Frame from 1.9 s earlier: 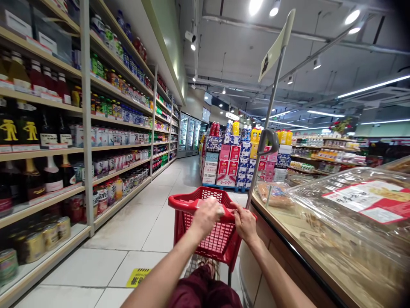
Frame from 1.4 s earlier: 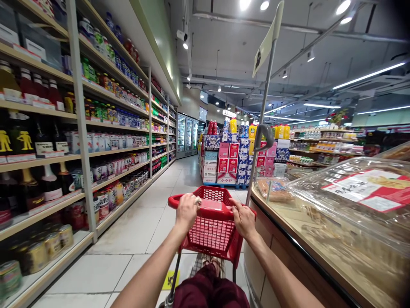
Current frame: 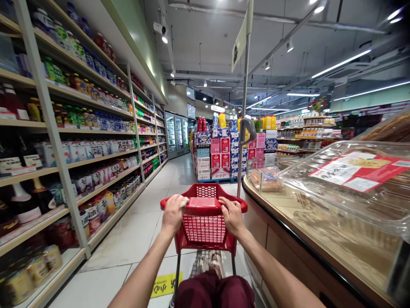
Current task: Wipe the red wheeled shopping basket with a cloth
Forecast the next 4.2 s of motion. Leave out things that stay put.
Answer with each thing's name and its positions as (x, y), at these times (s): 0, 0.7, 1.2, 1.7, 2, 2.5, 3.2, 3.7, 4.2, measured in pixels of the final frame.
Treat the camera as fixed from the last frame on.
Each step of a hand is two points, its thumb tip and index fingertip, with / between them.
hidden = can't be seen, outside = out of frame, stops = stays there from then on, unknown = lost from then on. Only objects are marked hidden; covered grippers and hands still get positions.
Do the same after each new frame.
red wheeled shopping basket: (205, 224) (209, 217) (202, 222) (188, 232) (186, 234) (189, 241) (200, 237) (200, 235) (200, 234)
small white cloth: (184, 201) (205, 205) (207, 215) (198, 220) (193, 224) (192, 228) (159, 236) (184, 234) (205, 229)
left hand: (187, 207)/(191, 200) (204, 209)/(207, 204) (204, 215)/(208, 212) (199, 223)/(202, 213) (191, 230)/(197, 217) (188, 233)/(195, 221) (160, 244)/(166, 229) (170, 242)/(179, 228) (200, 238)/(202, 221)
right hand: (224, 207)/(218, 200) (232, 196)/(228, 193) (227, 202)/(222, 202) (232, 209)/(226, 212) (233, 210)/(230, 209) (242, 209)/(238, 212) (228, 222)/(224, 220) (230, 222)/(227, 221) (204, 239)/(203, 224)

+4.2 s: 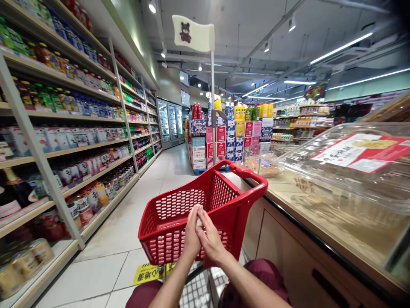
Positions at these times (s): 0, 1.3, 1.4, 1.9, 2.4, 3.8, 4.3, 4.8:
small white cloth: (200, 216) (246, 183) (253, 178) (230, 196) (242, 207) (240, 199) (234, 229) (212, 215)
left hand: (195, 225)/(197, 208) (179, 233)/(183, 217) (189, 230)/(191, 212) (202, 230)/(206, 210) (202, 231)/(207, 209) unknown
right hand: (200, 226)/(198, 211) (252, 189)/(244, 185) (252, 189)/(244, 185) (245, 198)/(236, 194) (250, 212)/(244, 211) (247, 209)/(241, 205) (239, 223)/(234, 221) (215, 224)/(211, 222)

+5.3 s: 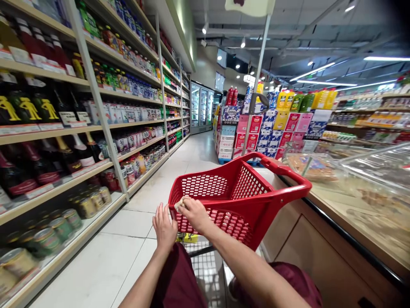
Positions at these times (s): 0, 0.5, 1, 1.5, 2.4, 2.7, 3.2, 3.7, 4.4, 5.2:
red wheeled shopping basket: (224, 207) (225, 209) (224, 203) (223, 205) (221, 200) (220, 201) (219, 199) stops
small white cloth: (181, 204) (186, 218) (202, 210) (232, 204) (239, 189) (257, 186) (277, 183) (267, 188) (301, 179) (288, 191)
left hand: (170, 219)/(167, 205) (171, 223)/(170, 208) (185, 219)/(185, 204) (205, 215)/(207, 200) (218, 213)/(222, 196) stops
right hand: (184, 216)/(182, 212) (183, 222)/(181, 219) (207, 217)/(203, 212) (238, 214)/(231, 210) (242, 196)/(236, 189) (256, 192)/(257, 186) (273, 186)/(272, 178) (278, 192)/(270, 183) (291, 188)/(288, 178) (286, 210)/(280, 200)

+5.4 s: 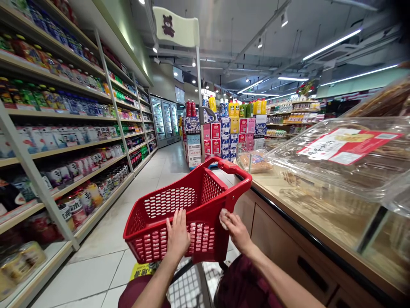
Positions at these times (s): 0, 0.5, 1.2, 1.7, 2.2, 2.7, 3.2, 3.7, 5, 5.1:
red wheeled shopping basket: (183, 216) (184, 218) (185, 218) (185, 220) (186, 219) (187, 225) (186, 217) (186, 218) (184, 214) (185, 215)
small white cloth: (224, 218) (211, 194) (188, 211) (175, 216) (149, 226) (142, 264) (170, 219) (193, 235) (205, 197) (211, 198)
left hand: (183, 232)/(185, 210) (174, 235)/(174, 215) (172, 239)/(172, 217) (162, 242)/(161, 220) (133, 254)/(130, 233) (120, 273)/(119, 251) (138, 252)/(135, 230) (162, 244)/(166, 222) (180, 233)/(186, 212) (180, 234)/(186, 212)
right hand: (232, 213)/(223, 207) (215, 201)/(206, 194) (196, 216)/(188, 210) (181, 220)/(175, 214) (152, 234)/(146, 228) (141, 265)/(135, 262) (168, 242)/(163, 238) (188, 241)/(184, 237) (212, 205)/(204, 199) (219, 196)/(212, 192)

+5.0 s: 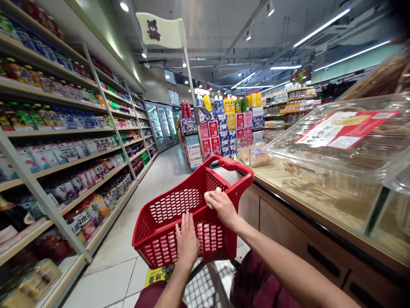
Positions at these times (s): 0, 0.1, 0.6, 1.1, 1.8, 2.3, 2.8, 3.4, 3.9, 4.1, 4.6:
small white cloth: (209, 198) (215, 199) (238, 180) (231, 183) (211, 200) (223, 197) (224, 194) (225, 190) (230, 179) (203, 204) (211, 191)
left hand: (189, 237)/(192, 215) (188, 238)/(192, 215) (187, 239)/(191, 215) (187, 240)/(192, 215) (190, 241)/(191, 216) (192, 241)/(192, 215) (192, 241)/(192, 215) (190, 242)/(191, 216) (191, 239)/(192, 215) (191, 238)/(191, 214) (182, 232)/(181, 213)
right hand: (216, 206)/(208, 201) (223, 196)/(216, 193) (236, 185)/(230, 180) (235, 186)/(230, 180) (223, 197)/(216, 190) (226, 194)/(220, 187) unknown

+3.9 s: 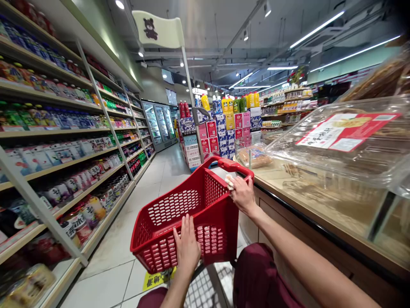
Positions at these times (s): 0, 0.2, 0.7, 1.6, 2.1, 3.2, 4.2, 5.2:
red wheeled shopping basket: (189, 219) (191, 217) (189, 212) (192, 203) (194, 198) (187, 200) (181, 209) (183, 213)
small white cloth: (230, 181) (202, 206) (210, 192) (211, 183) (193, 198) (176, 211) (160, 227) (158, 227)
left hand: (190, 243)/(191, 218) (191, 241)/(191, 217) (182, 235)/(180, 215) (182, 228)/(179, 211) (183, 229)/(182, 210) (165, 244)/(164, 224) (155, 235)/(158, 218) (160, 235)/(162, 220)
right hand: (225, 195)/(219, 185) (214, 206)/(205, 197) (216, 197)/(207, 190) (214, 191)/(206, 183) (203, 197)/(194, 192) (183, 211)/(175, 205) (179, 212)/(179, 211) (179, 212)/(180, 214)

